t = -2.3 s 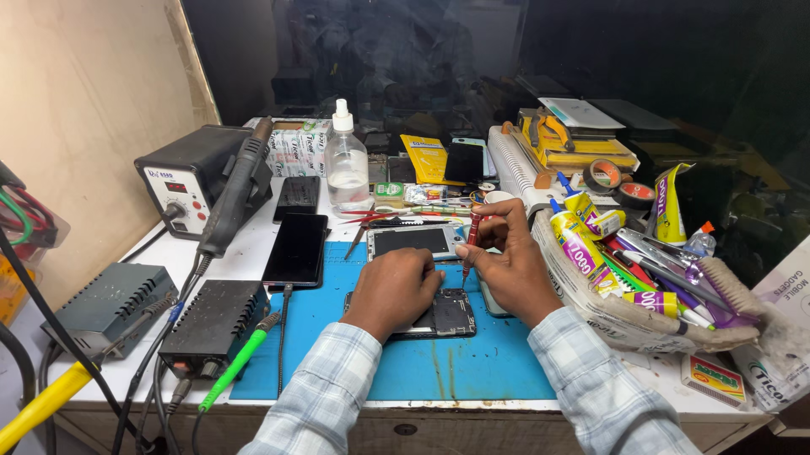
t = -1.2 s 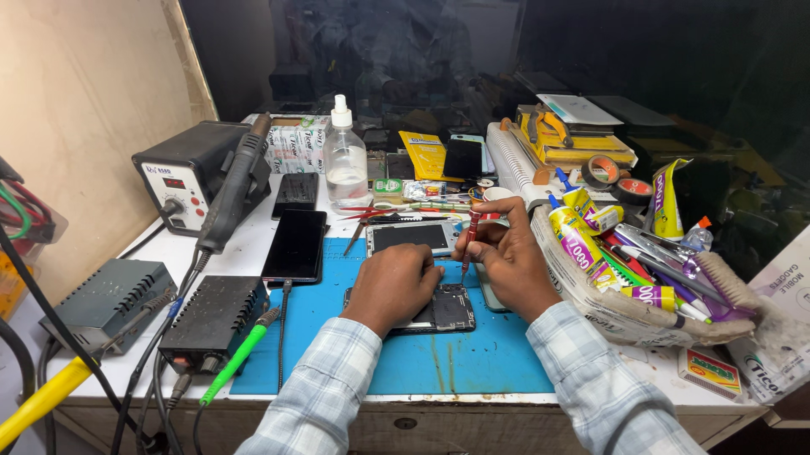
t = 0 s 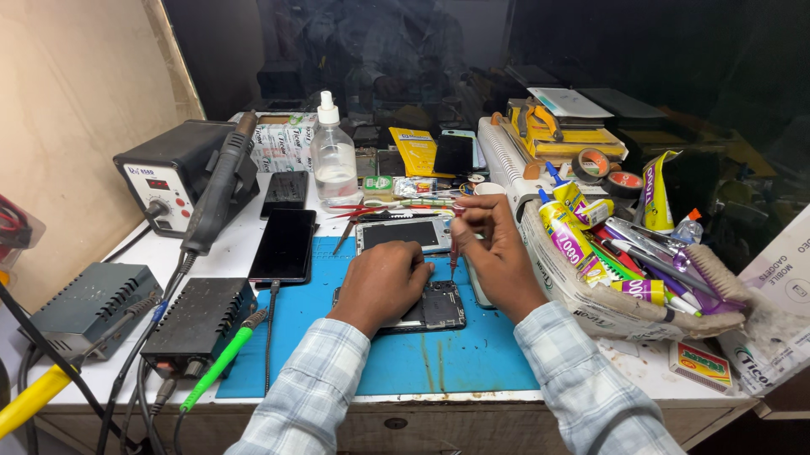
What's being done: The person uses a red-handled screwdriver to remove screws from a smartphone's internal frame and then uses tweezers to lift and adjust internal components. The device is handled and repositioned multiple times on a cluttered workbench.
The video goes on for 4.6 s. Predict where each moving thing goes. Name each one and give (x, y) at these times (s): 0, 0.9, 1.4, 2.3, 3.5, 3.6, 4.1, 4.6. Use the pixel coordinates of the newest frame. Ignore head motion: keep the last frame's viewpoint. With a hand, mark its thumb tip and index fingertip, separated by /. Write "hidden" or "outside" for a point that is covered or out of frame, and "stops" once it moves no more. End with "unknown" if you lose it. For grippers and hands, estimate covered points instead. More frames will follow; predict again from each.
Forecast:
red precision screwdriver: (456, 240) (458, 238) (498, 215) (530, 164) (503, 169) stops
left hand: (431, 268)/(417, 269) (452, 282)/(441, 277) (449, 286)/(442, 285) (458, 315)/(442, 267) (463, 327)/(447, 249) (463, 329)/(448, 250) (467, 327)/(445, 247) (429, 244)/(424, 238)
right hand: (457, 227)/(461, 209) (451, 232)/(466, 205) (503, 207)/(521, 186) (533, 162)/(563, 140) (503, 158)/(528, 139) stops

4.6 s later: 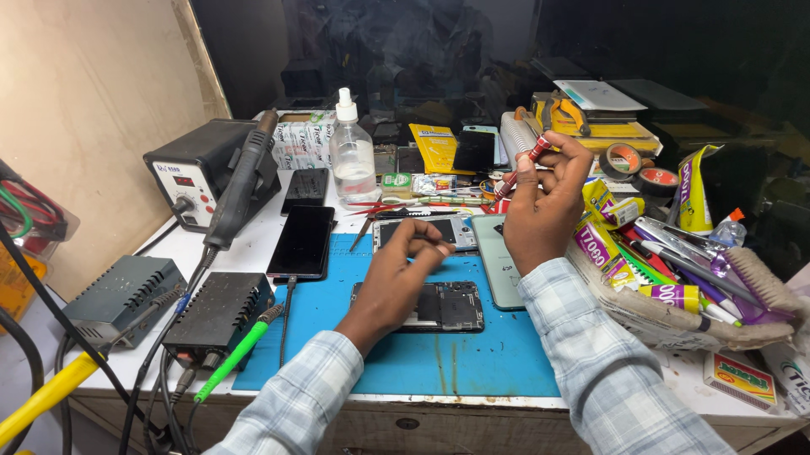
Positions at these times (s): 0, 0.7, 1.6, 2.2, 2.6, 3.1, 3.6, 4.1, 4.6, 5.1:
red precision screwdriver: (521, 168) (525, 171) (536, 156) (470, 200) (464, 203) (463, 180) (471, 195) (521, 181) (500, 189) (459, 205)
opened smartphone with exposed battery: (416, 307) (416, 307) (416, 263) (412, 239) (410, 238) (413, 211) (399, 209) (368, 212) (380, 219) (410, 238)
black motherboard cover plate: (459, 306) (459, 306) (450, 237) (426, 198) (424, 200) (428, 185) (429, 200) (475, 189) (488, 253) (488, 253)
left hand: (442, 246)/(438, 239) (412, 230)/(429, 227) (422, 269)/(421, 241) (417, 223)/(422, 210) (412, 229)/(420, 184) (420, 249)/(433, 170) (409, 245)/(411, 161) (365, 208)/(367, 166) (372, 212)/(402, 180) (410, 239)/(435, 209)
right hand: (522, 158)/(550, 136) (527, 161)/(551, 137) (533, 162)/(541, 133) (435, 212)/(448, 181) (433, 216)/(441, 180) (453, 182)/(440, 193) (450, 199)/(437, 184) (502, 168)/(500, 166) (501, 195)/(502, 178) (420, 217)/(424, 210)

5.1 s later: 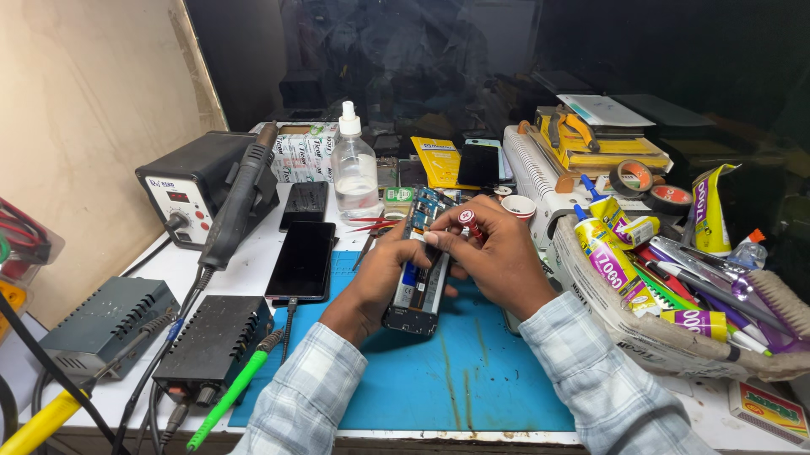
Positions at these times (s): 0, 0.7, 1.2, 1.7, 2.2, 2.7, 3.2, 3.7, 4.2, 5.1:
red precision screwdriver: (473, 226) (463, 227) (476, 227) (471, 231) (472, 235) (477, 228) (514, 205) (506, 206) (525, 186) (518, 194)
opened smartphone with exposed battery: (423, 262) (422, 261) (419, 257) (419, 260) (424, 261) (417, 259) (409, 252) (418, 258) (438, 304) (420, 334)
left hand: (422, 262)/(447, 229) (428, 265)/(452, 226) (410, 252)/(449, 236) (415, 253)/(450, 233) (422, 257)/(451, 236) (417, 216)/(454, 240) (421, 256)/(442, 227) (441, 267)/(454, 235) (456, 301)/(477, 271) (446, 354)/(432, 278)
right hand: (433, 238)/(437, 230) (437, 236)/(442, 229) (443, 234)/(446, 228) (442, 238)/(451, 231) (436, 242)/(437, 230) (447, 229)/(450, 221) (485, 194)/(475, 206) (478, 200)/(467, 194) (515, 175)/(493, 161) (525, 173)/(521, 167)

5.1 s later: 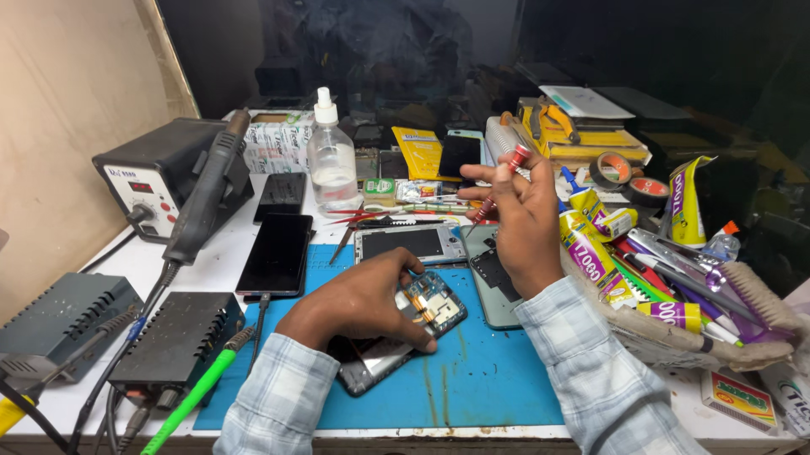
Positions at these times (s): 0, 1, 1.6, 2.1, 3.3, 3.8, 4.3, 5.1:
red precision screwdriver: (499, 186) (444, 230) (441, 231) (442, 236) (437, 240) stops
opened smartphone with exposed battery: (399, 329) (395, 303) stops
left hand: (425, 350)/(412, 272) (413, 330)/(408, 253) (411, 328)/(406, 247) (409, 329)/(404, 239) (410, 327)/(404, 245) (416, 237)/(398, 282) (381, 202)/(383, 253) (405, 256)/(404, 251)
right hand: (505, 164)/(501, 158) (424, 233)/(448, 195) (421, 232)/(440, 196) (437, 241)/(450, 202) (439, 230)/(439, 203) (448, 216)/(449, 202) (433, 229)/(446, 207) (440, 223)/(440, 205)

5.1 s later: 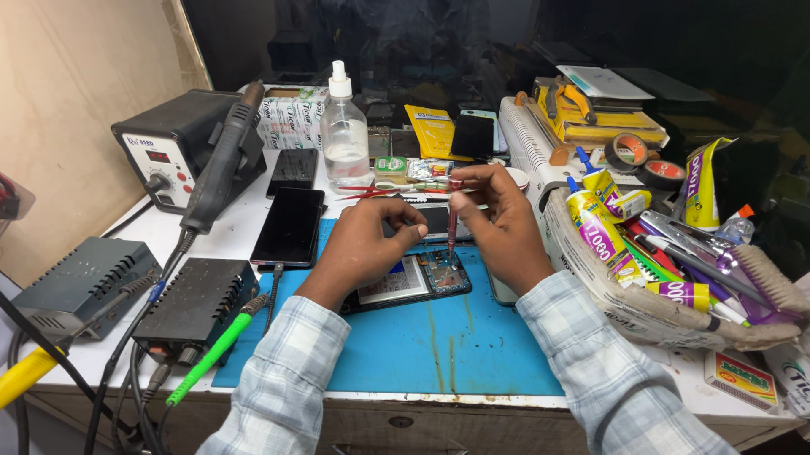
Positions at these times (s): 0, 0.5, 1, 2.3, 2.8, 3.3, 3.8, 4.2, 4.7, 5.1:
red precision screwdriver: (453, 221) (460, 214) (491, 190) (534, 173) stops
left hand: (420, 232)/(419, 228) (442, 269)/(440, 258) (453, 259)/(447, 258) (452, 256)/(446, 253) (448, 262)/(444, 260) (448, 263)/(449, 250) (450, 254)/(447, 252) (449, 259)/(460, 261) (447, 262)/(454, 263) (461, 259)/(468, 245)
right hand: (455, 200)/(456, 183) (457, 205)/(468, 175) (489, 179)/(511, 152) (539, 151)/(572, 133) stops

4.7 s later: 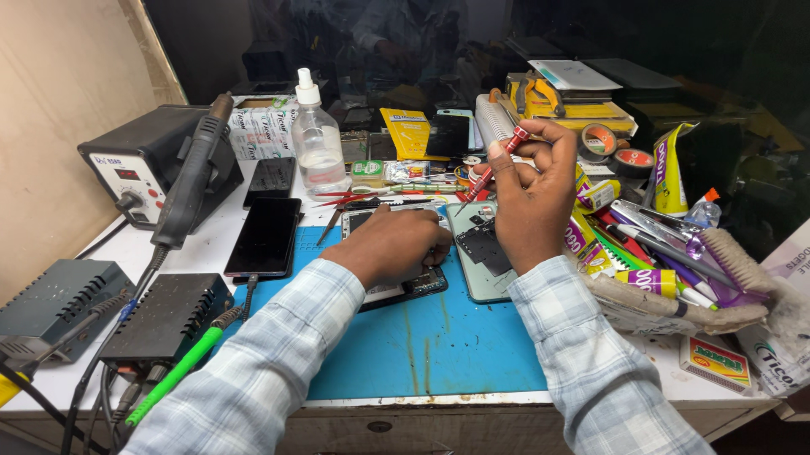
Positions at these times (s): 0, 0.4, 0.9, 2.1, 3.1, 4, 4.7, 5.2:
red precision screwdriver: (492, 169) (492, 169) (490, 169) (492, 170) (469, 167) (574, 125) (577, 125) (491, 181)
opened smartphone with exposed battery: (382, 284) (382, 284) (382, 284) (382, 284) (382, 284) (464, 248) (467, 242) (411, 193)
left hand: (417, 262)/(425, 263) (431, 259)/(438, 244) (414, 266)/(416, 243) (424, 258)/(421, 255) (397, 315)/(374, 256) (478, 230)/(486, 198) (458, 218)/(489, 173) (436, 219)/(397, 147)
right hand: (494, 148)/(523, 127) (494, 148)/(522, 127) (493, 148)/(520, 127) (493, 149)/(521, 127) (473, 172)/(467, 148) (573, 127)/(590, 103) (576, 124)/(593, 98) (468, 172)/(471, 160)

